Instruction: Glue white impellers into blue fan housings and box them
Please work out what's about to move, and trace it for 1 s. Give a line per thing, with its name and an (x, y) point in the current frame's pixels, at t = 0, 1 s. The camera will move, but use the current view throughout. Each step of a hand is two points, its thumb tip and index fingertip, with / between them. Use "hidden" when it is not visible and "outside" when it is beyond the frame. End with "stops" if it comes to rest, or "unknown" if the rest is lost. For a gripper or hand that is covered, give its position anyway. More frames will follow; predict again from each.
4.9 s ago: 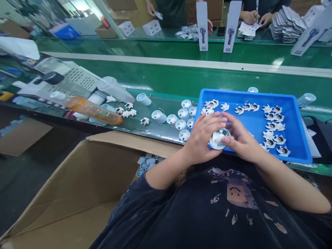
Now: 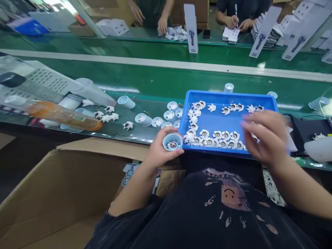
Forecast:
blue fan housing: (172, 143) (199, 143)
left hand: (185, 152)/(176, 132) (206, 154)/(206, 132)
right hand: (222, 119)/(222, 110) (216, 135)/(211, 132)

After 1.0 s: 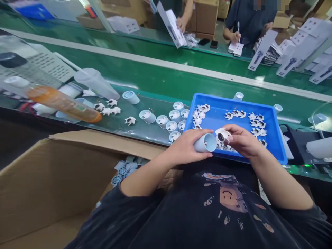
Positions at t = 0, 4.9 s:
blue fan housing: (206, 143) (229, 97)
left hand: (211, 155)/(213, 133) (253, 179)/(264, 169)

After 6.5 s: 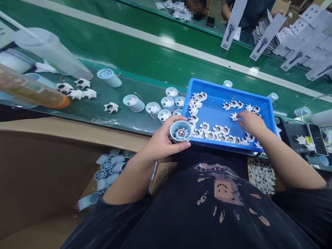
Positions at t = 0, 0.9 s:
blue fan housing: (181, 132) (206, 144)
white impeller: (234, 117) (205, 145)
left hand: (190, 144)/(185, 121) (211, 145)/(212, 135)
right hand: (236, 123)/(236, 119) (208, 142)/(206, 139)

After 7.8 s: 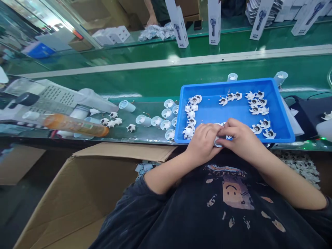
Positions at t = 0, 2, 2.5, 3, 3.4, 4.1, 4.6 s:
white glue bottle: (325, 129) hidden hidden outside outside (323, 116) (318, 117)
blue fan housing: (219, 140) (204, 78) stops
blue fan housing: hidden hidden (164, 123) (237, 135) (253, 150) (239, 143) (183, 121)

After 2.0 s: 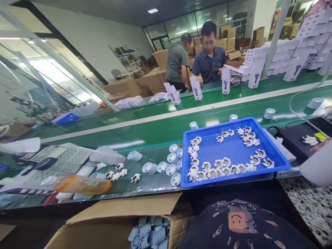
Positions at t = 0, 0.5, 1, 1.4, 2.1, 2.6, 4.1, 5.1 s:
white glue bottle: hidden hidden (298, 118) (284, 138) (287, 144) stops
blue fan housing: hidden (173, 168) (235, 167) (254, 180) (242, 175) (188, 161) (209, 175) (186, 137)
white impeller: hidden hidden hidden hidden hidden hidden (209, 174) (186, 136)

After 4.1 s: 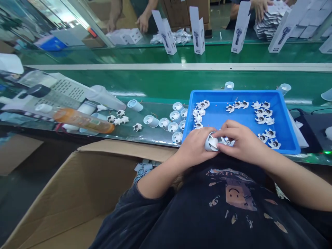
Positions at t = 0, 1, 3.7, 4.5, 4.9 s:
white glue bottle: (329, 133) (329, 133) outside (321, 131) (328, 141)
blue fan housing: (212, 142) (194, 98) (226, 83) stops
blue fan housing: hidden hidden (250, 154) (237, 148) (200, 132)
white impeller: (213, 142) (196, 95) hidden hidden hidden
left hand: (218, 146)/(218, 134) (211, 111)/(205, 93) (262, 173)/(262, 147) (241, 162)/(246, 138) (209, 138)/(203, 125)
right hand: (217, 143)/(211, 140) (248, 141)/(230, 126) unknown

